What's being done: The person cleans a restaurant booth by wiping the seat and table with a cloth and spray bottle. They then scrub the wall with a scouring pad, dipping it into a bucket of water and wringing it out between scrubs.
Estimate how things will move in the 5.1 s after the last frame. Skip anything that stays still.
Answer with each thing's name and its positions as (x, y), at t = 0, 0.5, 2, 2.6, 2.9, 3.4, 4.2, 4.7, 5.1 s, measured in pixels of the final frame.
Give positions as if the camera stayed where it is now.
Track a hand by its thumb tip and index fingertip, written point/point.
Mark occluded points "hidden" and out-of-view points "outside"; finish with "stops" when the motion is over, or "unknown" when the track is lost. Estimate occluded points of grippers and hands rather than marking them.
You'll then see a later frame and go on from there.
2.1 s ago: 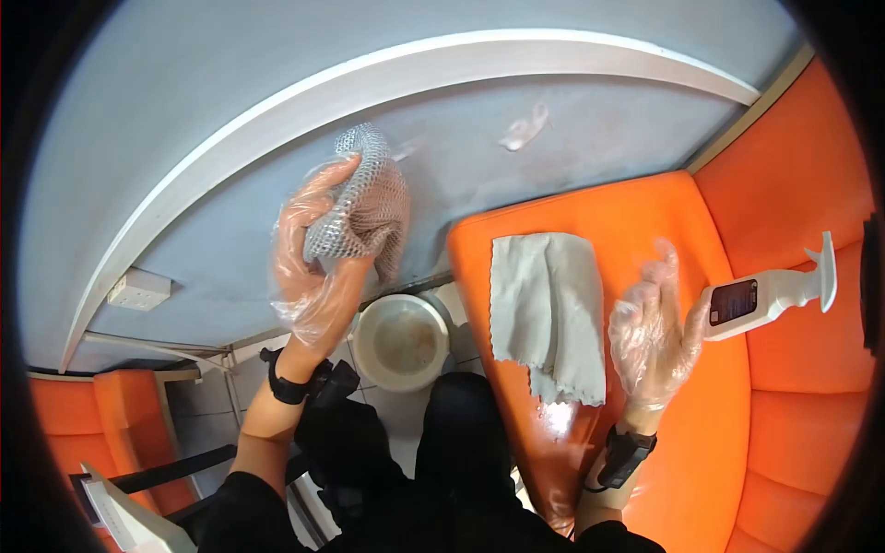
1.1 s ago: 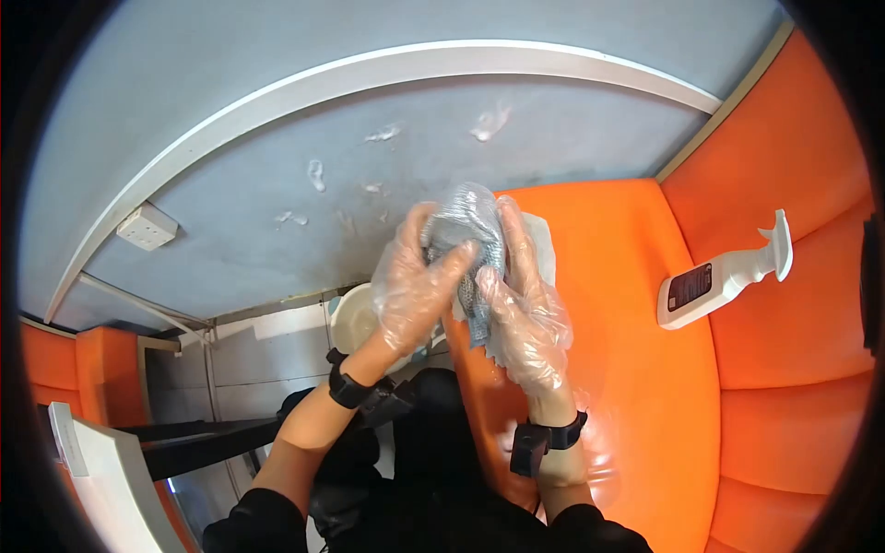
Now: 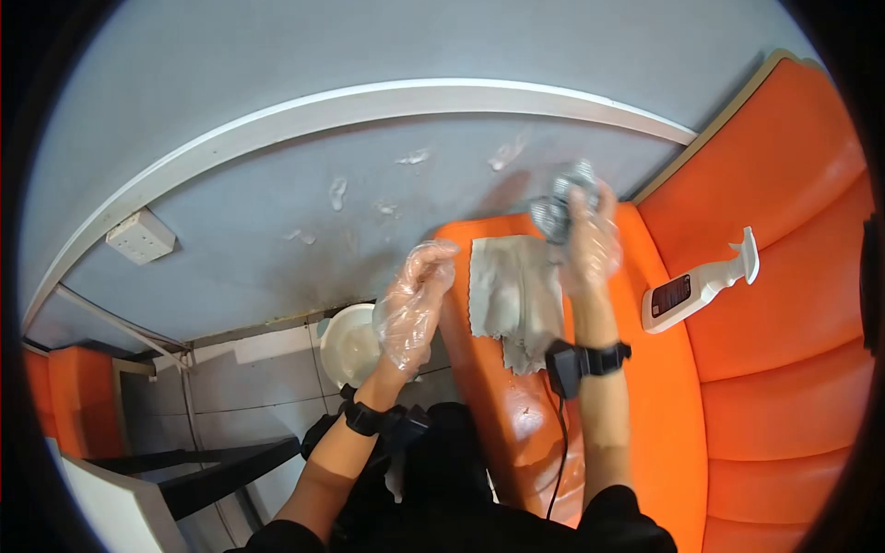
silver mesh scouring pad: (563, 202) (550, 158) (574, 167) (527, 223) (544, 217) (571, 165) (569, 138) (546, 138) (474, 162)
left hand: (447, 273)/(455, 257) (414, 260)/(418, 242) (387, 263)/(391, 245) (450, 237)/(464, 229) (530, 199)/(548, 200) (548, 175)/(590, 162) (552, 172)/(578, 158) (533, 170)/(560, 159) (455, 193)/(492, 180)
right hand: (572, 190)/(588, 183) (555, 176)/(549, 157) (581, 158)/(598, 150) (548, 196)/(534, 187) (568, 211)/(561, 195) (602, 218)/(601, 197) (604, 216)/(595, 199) (516, 303)/(514, 248) (526, 345)/(519, 281)

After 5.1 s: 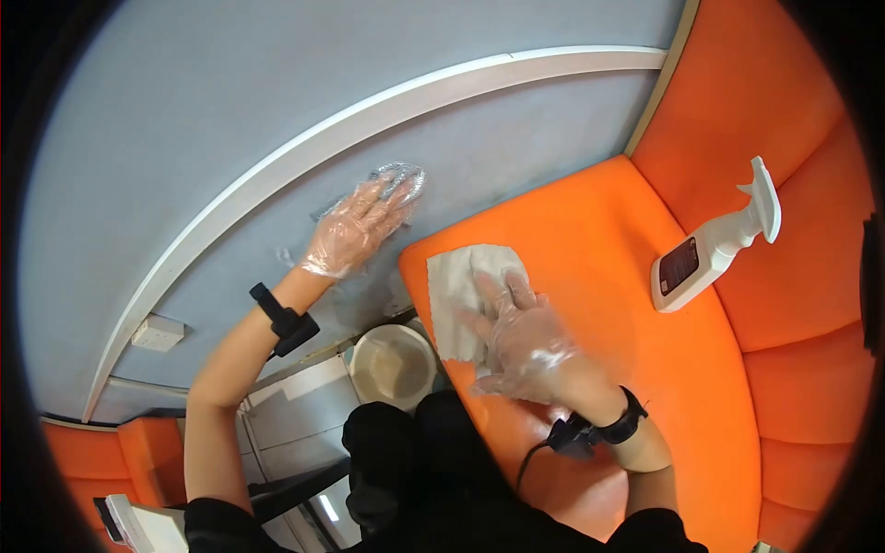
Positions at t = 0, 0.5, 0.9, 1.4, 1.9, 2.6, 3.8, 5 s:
silver mesh scouring pad: (391, 185) (472, 129) (585, 98) (540, 148) (572, 112) (508, 158) (594, 131) (403, 238)
light gray cleaning cloth: (473, 304) (582, 169) (630, 170) (653, 182) (630, 187) (629, 189) (632, 195) (601, 152)
left hand: (384, 224)/(414, 198) (468, 175)/(497, 149) (590, 132)/(603, 112) (552, 175)/(565, 163) (577, 148)/(590, 127) (492, 188)/(527, 168) (593, 153)/(604, 144) (384, 272)/(408, 242)
right hand: (479, 371)/(458, 304) (600, 168)/(597, 149) (641, 178)/(655, 166) (666, 194)/(677, 181) (646, 192)/(647, 183) (652, 193)/(648, 183) (654, 197)/(654, 188) (619, 151)/(623, 147)

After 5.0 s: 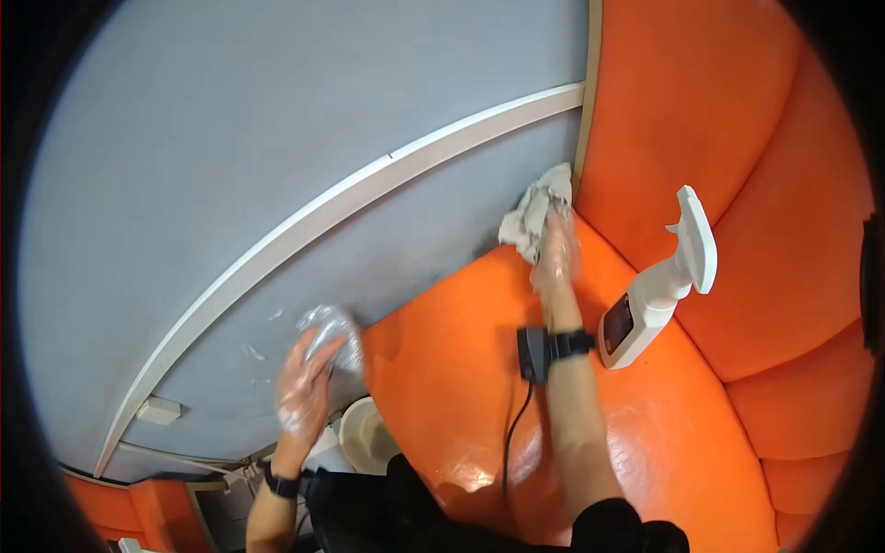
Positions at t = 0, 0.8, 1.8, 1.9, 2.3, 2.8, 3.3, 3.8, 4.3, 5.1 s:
silver mesh scouring pad: (335, 339) (280, 386) (228, 415) (228, 412) (235, 405) (251, 338) (271, 338) (251, 327) (244, 326) (285, 332)
light gray cleaning cloth: (536, 212) (539, 199) (427, 228) (396, 235) (356, 270) (500, 343) stops
left hand: (323, 369)/(338, 343) (280, 418)/(270, 382) (235, 431)/(217, 401) (232, 430)/(215, 401) (243, 427)/(225, 396) (256, 370)/(255, 344) (277, 363)/(291, 340) (261, 364)/(259, 330) (259, 349)/(236, 332) (296, 356)/(301, 341)
right hand: (548, 210)/(559, 201) (547, 186)/(545, 177) (437, 234)/(449, 208) (393, 262)/(386, 222) (377, 304)/(360, 293) (482, 329)/(477, 287) (372, 312)/(371, 333) (292, 338)/(290, 327) (278, 339)/(280, 329) (320, 348)/(309, 338)

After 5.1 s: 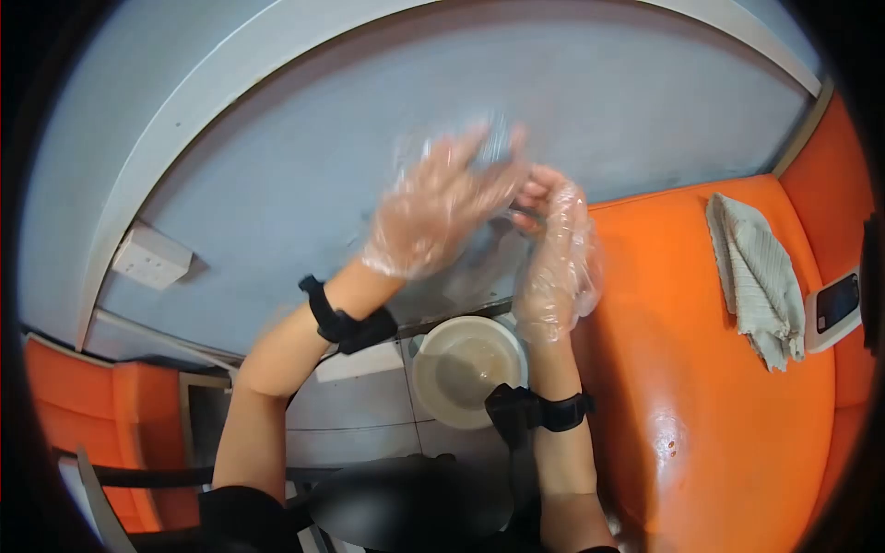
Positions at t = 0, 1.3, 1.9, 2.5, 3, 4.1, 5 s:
silver mesh scouring pad: (481, 149) (497, 193) (520, 97) (417, 119) (440, 266) (339, 123) (351, 202)
left hand: (476, 201)/(517, 171) (486, 235)/(525, 214) (512, 157)/(575, 120) (417, 184)/(469, 142) (428, 300)/(447, 284) (376, 194)/(398, 142) (364, 242)/(381, 212)
right hand: (569, 188)/(534, 169) (527, 231)/(524, 231) (520, 207)/(538, 158) (447, 221)/(448, 176) (466, 261)/(449, 271) (395, 237)/(391, 177) (368, 256)/(379, 240)

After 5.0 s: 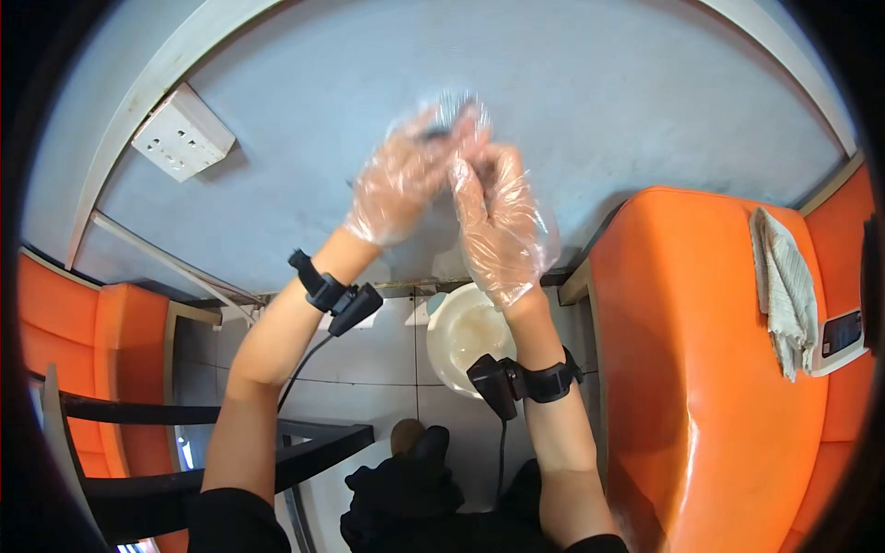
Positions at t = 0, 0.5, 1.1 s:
silver mesh scouring pad: (445, 119) (423, 131) (438, 248)
left hand: (445, 166)/(479, 135) (415, 174)/(451, 146) (427, 274)/(449, 261)
right hand: (456, 175)/(466, 164) (447, 182)/(436, 171) (456, 247)/(440, 254)

